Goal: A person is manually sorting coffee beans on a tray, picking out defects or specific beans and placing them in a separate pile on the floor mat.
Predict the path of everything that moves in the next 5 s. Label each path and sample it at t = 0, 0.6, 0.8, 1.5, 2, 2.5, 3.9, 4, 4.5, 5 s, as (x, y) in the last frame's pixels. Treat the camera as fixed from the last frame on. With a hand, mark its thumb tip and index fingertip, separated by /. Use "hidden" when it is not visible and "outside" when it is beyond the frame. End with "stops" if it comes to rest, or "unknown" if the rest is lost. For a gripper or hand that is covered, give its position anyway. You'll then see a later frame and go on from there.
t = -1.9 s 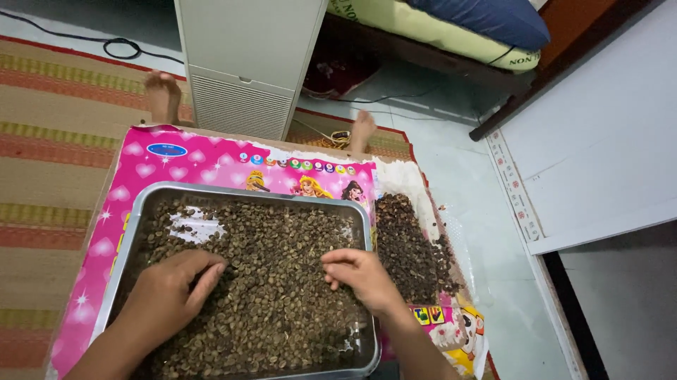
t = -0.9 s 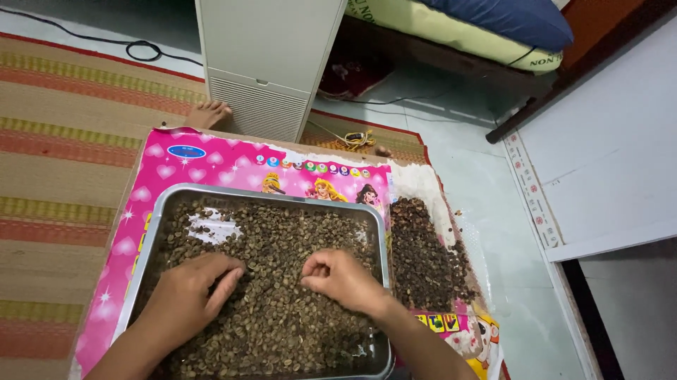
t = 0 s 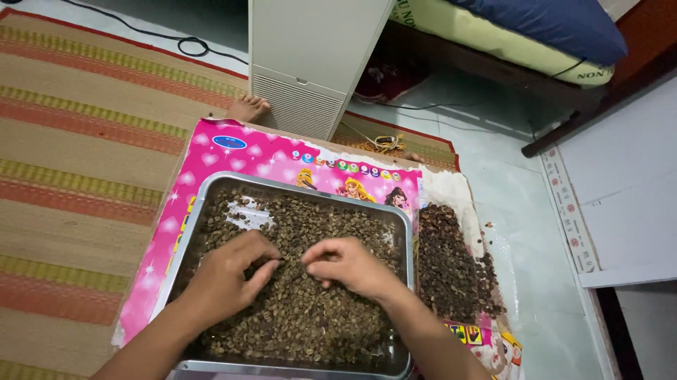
small bunch of dark coffee beans: hidden (359, 242) (351, 215) (356, 215) (325, 237) (324, 235) (321, 229) (323, 226) (333, 228) (342, 229)
left hand: (271, 269)/(274, 262) (266, 221)/(275, 216) (266, 204)/(271, 203) (294, 212)/(294, 206) (310, 223)/(319, 220) (313, 228)/(326, 218) (305, 218)/(303, 221) (291, 195)/(278, 215) (321, 230)/(323, 225) (295, 197)/(281, 208)
right hand: (310, 270)/(303, 264) (357, 228)/(346, 219) (356, 195)/(340, 190) (358, 195)/(347, 193) (344, 210)/(316, 215) (341, 209)/(313, 214) (358, 196)/(317, 195) (361, 194)/(320, 191) (354, 199)/(313, 196) (366, 204)/(339, 202)

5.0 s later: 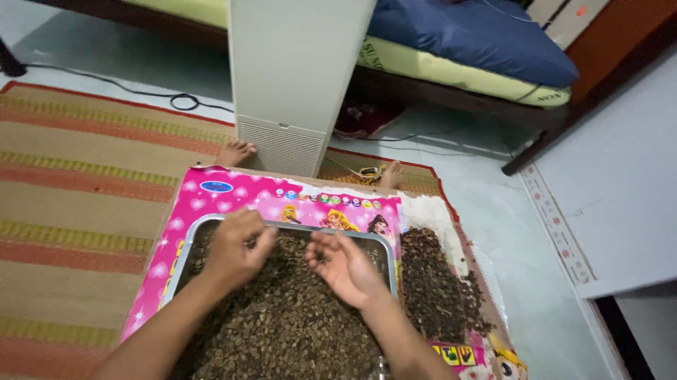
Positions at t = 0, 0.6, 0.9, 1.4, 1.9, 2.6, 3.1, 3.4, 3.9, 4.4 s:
left hand: (271, 231)/(259, 244) (280, 248)/(284, 247) (294, 250)/(299, 250) (261, 250)/(266, 251) (279, 281)/(281, 279) (283, 292)/(290, 286) (278, 260)/(280, 254) (286, 285)/(292, 278) (216, 325)/(218, 313) (256, 325)/(267, 315)
right hand: (341, 231)/(315, 231) (390, 265)/(381, 256) (322, 244)/(314, 242) (324, 252)/(316, 251) (337, 247)/(323, 247) (317, 280)/(308, 276) (331, 315)/(323, 312) (323, 321)/(317, 308) (357, 324)/(353, 306) (324, 329)/(316, 326)

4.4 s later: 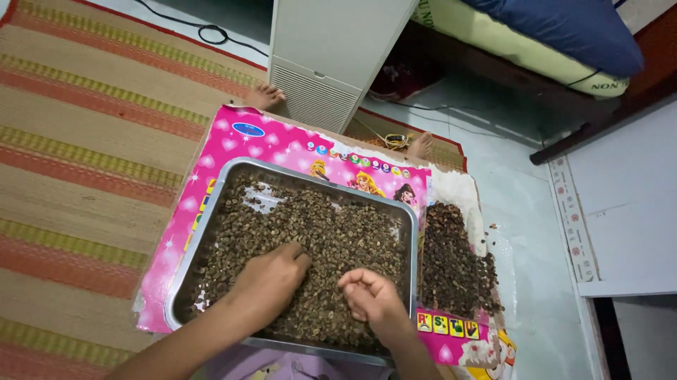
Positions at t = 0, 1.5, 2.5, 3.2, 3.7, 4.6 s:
left hand: (284, 274)/(295, 267) (326, 305)/(331, 294) (313, 295)/(319, 290) (336, 303)/(335, 301) (324, 283)/(326, 284) (337, 265)/(332, 262)
right hand: (348, 291)/(340, 287) (377, 297)/(366, 286) (390, 302)/(381, 294) (385, 303)/(376, 301) (396, 299)/(383, 276) (390, 266)/(378, 262)

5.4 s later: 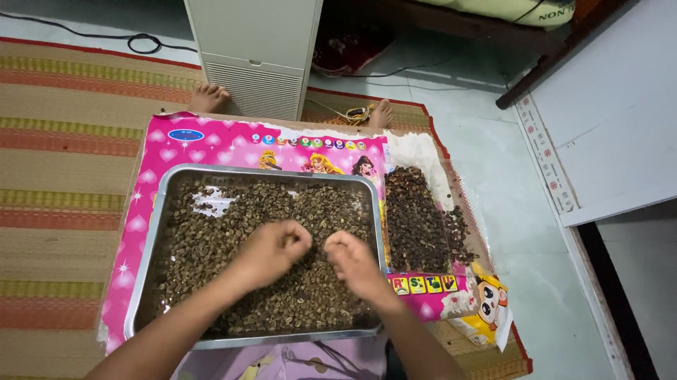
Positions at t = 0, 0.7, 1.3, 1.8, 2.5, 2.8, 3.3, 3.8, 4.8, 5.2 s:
left hand: (303, 246)/(306, 248) (307, 259)/(305, 257) (295, 225)/(298, 248) (310, 255)/(310, 254) (292, 220)/(291, 214) (315, 215)/(315, 212) (323, 217)/(314, 217) (304, 183)/(311, 183) (235, 195)/(237, 189) (280, 232)/(278, 206)
right hand: (330, 247)/(324, 247) (334, 259)/(326, 252) (315, 261)/(314, 256) (350, 244)/(341, 239) (366, 231)/(363, 233) (348, 207)/(341, 203) (343, 233)/(338, 224) (356, 211)/(346, 197) (364, 215)/(357, 199) (301, 231)/(293, 203)

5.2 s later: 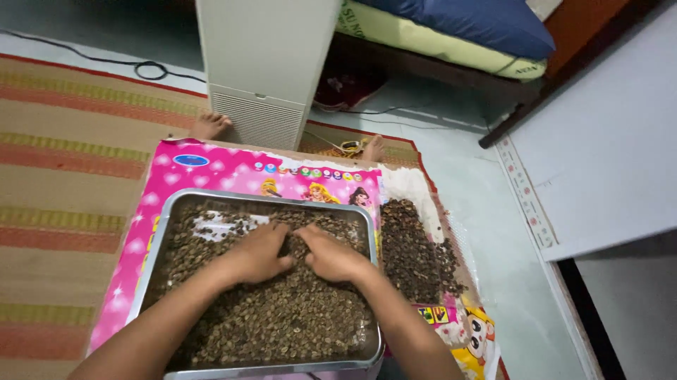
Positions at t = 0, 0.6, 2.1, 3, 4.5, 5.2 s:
left hand: (289, 259)/(286, 233) (240, 276)/(244, 261) (259, 254)/(263, 253) (257, 246)/(263, 245) (234, 204)/(265, 209) (232, 231)/(263, 206)
right hand: (309, 258)/(300, 231) (358, 279)/(342, 267) (304, 273)/(295, 267) (290, 251)/(288, 247) (304, 225)/(305, 231) (318, 217)/(299, 219)

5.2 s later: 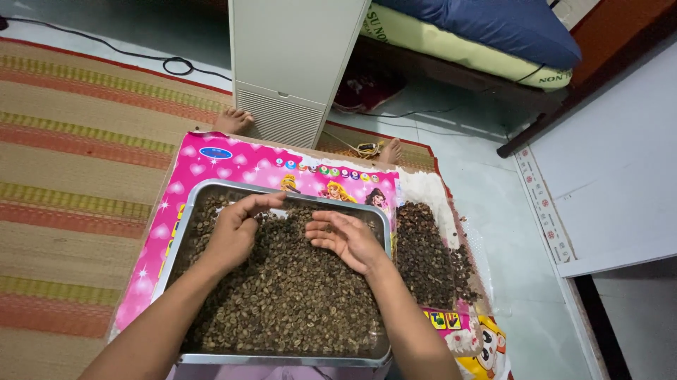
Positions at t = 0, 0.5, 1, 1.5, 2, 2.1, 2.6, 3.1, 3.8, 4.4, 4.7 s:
left hand: (251, 221)/(281, 199) (258, 201)/(270, 202) (293, 225)/(292, 230) (251, 253)/(239, 254) (210, 276)/(207, 273) (200, 275)/(212, 272) (346, 325)/(349, 314) (214, 266)/(216, 257) (211, 243)/(221, 237) (209, 285)/(211, 274) (224, 276)/(223, 262)
right hand: (334, 214)/(315, 214) (309, 245)/(302, 238) (312, 235)/(308, 231) (299, 289)/(296, 264) (318, 250)/(318, 243) (331, 275)/(331, 264) (333, 307)/(319, 299) (401, 272)/(404, 257) (333, 267)/(322, 256) (273, 265)/(271, 263) (290, 256)/(289, 251)

